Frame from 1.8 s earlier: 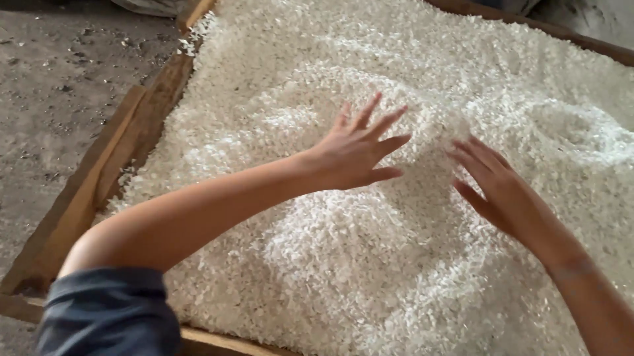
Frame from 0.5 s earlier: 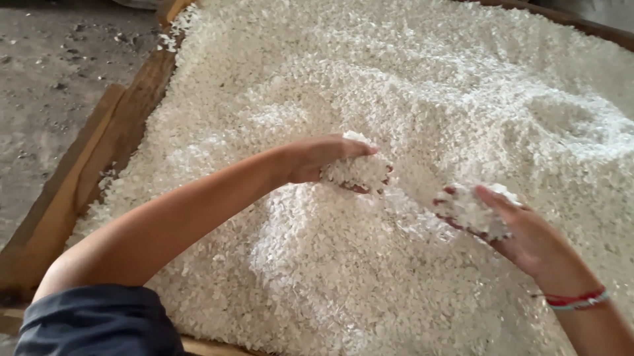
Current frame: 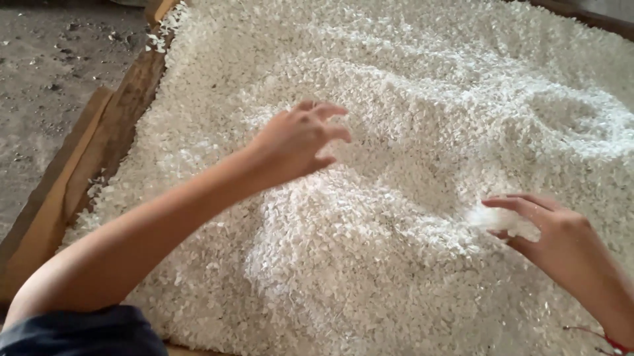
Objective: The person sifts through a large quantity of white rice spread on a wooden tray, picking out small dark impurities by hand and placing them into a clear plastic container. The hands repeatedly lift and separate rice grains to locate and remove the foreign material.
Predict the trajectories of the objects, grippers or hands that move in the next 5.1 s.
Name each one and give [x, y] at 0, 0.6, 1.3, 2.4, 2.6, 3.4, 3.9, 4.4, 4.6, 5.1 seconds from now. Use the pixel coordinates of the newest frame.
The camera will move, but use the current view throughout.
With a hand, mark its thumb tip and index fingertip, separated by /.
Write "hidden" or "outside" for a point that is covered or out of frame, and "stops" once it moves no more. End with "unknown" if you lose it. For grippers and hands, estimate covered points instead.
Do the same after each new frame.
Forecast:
left hand: [336, 158]/[348, 142] [332, 208]/[358, 183] [391, 236]/[418, 216] [348, 202]/[352, 189] [346, 227]/[361, 207] [351, 231]/[369, 212] [378, 248]/[393, 222] [448, 290]/[463, 263] [487, 294]/[506, 265] outside
right hand: [494, 241]/[488, 204] [413, 238]/[403, 185] [445, 254]/[434, 225] [439, 141]/[442, 133] [439, 143]/[431, 127] [446, 144]/[446, 136] [482, 189]/[472, 190] [593, 319]/[578, 314] outside outside

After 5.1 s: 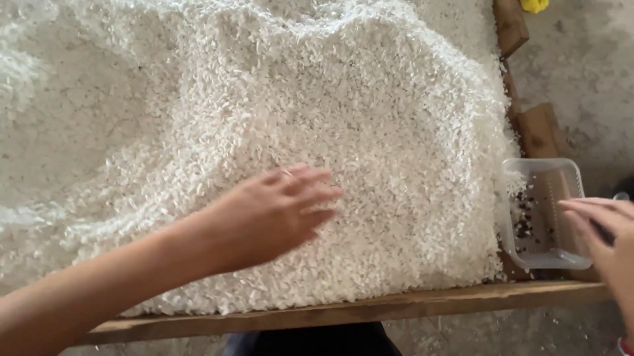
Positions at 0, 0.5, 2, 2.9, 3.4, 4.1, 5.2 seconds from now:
left hand: [314, 233]/[337, 215] [375, 222]/[408, 183] [172, 145]/[182, 119] [252, 294]/[289, 250] [274, 212]/[286, 164] [276, 217]/[296, 175] [271, 222]/[289, 177]
right hand: [567, 214]/[563, 202] [525, 210]/[518, 196] [245, 244]/[175, 193] [366, 123]/[366, 128] [348, 185]/[347, 121] [329, 178]/[321, 163] [387, 170]/[392, 166]

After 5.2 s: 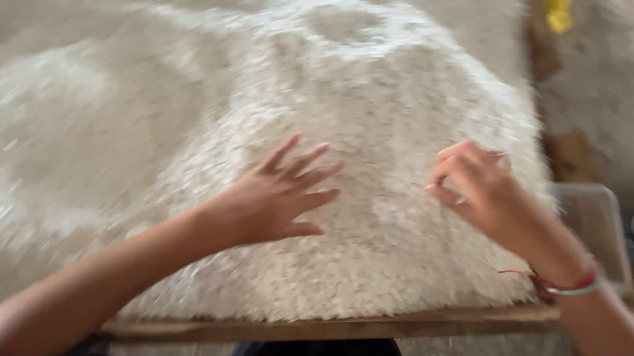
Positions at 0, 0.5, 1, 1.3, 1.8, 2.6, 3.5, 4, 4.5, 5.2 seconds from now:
white rice: [267, 138] [267, 138] [267, 138] [267, 138] [283, 134] [284, 127] [283, 132] [285, 123] stops
left hand: [323, 235]/[339, 192] [349, 244]/[381, 206] [418, 217]/[424, 200] [474, 144]/[509, 101] [395, 183]/[411, 163] [431, 128]/[440, 125] [432, 99]/[445, 99] [439, 92]/[431, 97] [445, 101]/[444, 101] [419, 121]/[422, 117]
right hand: [434, 191]/[440, 187] [583, 240]/[586, 234] [510, 254]/[490, 228] [433, 261]/[415, 230] [488, 178]/[480, 169] [448, 108]/[450, 72] [465, 109]/[473, 85] [458, 149]/[444, 129] [469, 130]/[457, 109] [445, 117]/[444, 112]

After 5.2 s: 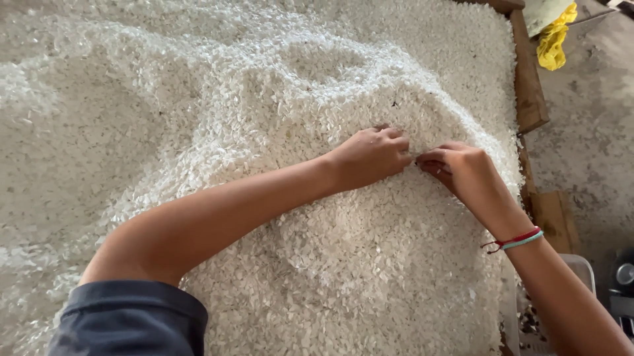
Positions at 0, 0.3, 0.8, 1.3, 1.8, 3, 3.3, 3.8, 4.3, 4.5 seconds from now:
small dark impurity: [394, 103] [394, 103] [394, 103] [394, 103] [394, 103] [394, 103] [400, 110] [411, 123] [423, 138] hidden
left hand: [395, 166]/[398, 162] [399, 160]/[405, 162] [395, 156]/[398, 161] [398, 158]/[401, 163] [401, 184]/[411, 167] [408, 83]/[433, 98] [404, 98]/[392, 106] [393, 98]/[387, 108] [420, 141]/[424, 140] [442, 199]/[450, 180]
right hand: [420, 168]/[419, 162] [418, 167]/[418, 160] [415, 165]/[416, 159] [421, 165]/[424, 160] [472, 171]/[467, 169] [514, 279]/[505, 270] [511, 277]/[502, 266] [515, 276]/[510, 266] [521, 274]/[514, 263] [488, 261]/[487, 246]

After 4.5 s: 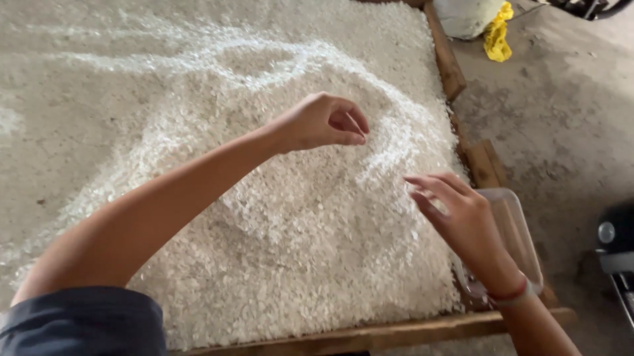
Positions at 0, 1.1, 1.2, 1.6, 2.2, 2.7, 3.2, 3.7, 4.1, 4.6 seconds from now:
white rice: [228, 163] [228, 163] [228, 163] [261, 142] [249, 140] [244, 150] stops
left hand: [360, 146]/[367, 132] [335, 133]/[324, 157] [368, 142]/[371, 144] [398, 202]/[417, 178] [303, 144]/[325, 155] [394, 194]/[410, 165] [393, 187]/[407, 155] [387, 189]/[402, 162] [384, 189]/[398, 163] [370, 186]/[380, 161]
right hand: [410, 194]/[406, 181] [507, 233]/[511, 215] [494, 220]/[498, 210] [505, 194]/[489, 202] [453, 199]/[448, 186] [425, 166]/[417, 154] [416, 167]/[414, 158] [413, 164]/[415, 162] [407, 169]/[410, 163] [461, 176]/[465, 169]

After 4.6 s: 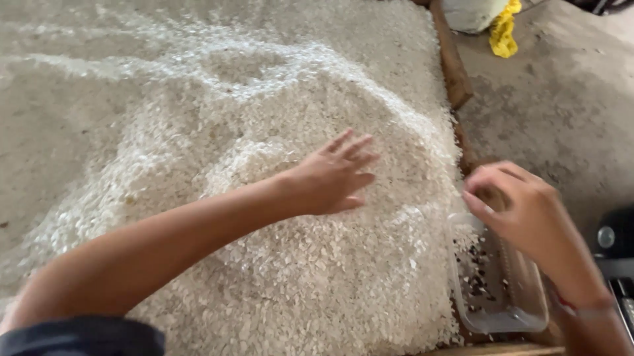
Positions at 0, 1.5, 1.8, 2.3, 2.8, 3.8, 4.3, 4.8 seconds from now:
white rice: [228, 163] [227, 162] [221, 170] [225, 174] [227, 168] [192, 170] [137, 158] [128, 167]
left hand: [365, 208]/[376, 181] [377, 144]/[369, 137] [368, 128]/[367, 127] [341, 162]/[347, 136] [374, 127]/[362, 112] [184, 162]/[204, 152] [120, 198]/[160, 205] [32, 154]/[60, 156]
right hand: [464, 203]/[468, 194] [503, 227]/[494, 229] [495, 229]/[488, 227] [487, 231]/[479, 229] [480, 239]/[474, 237] [481, 223]/[470, 225] [279, 166]/[274, 146] [207, 118]/[202, 101]

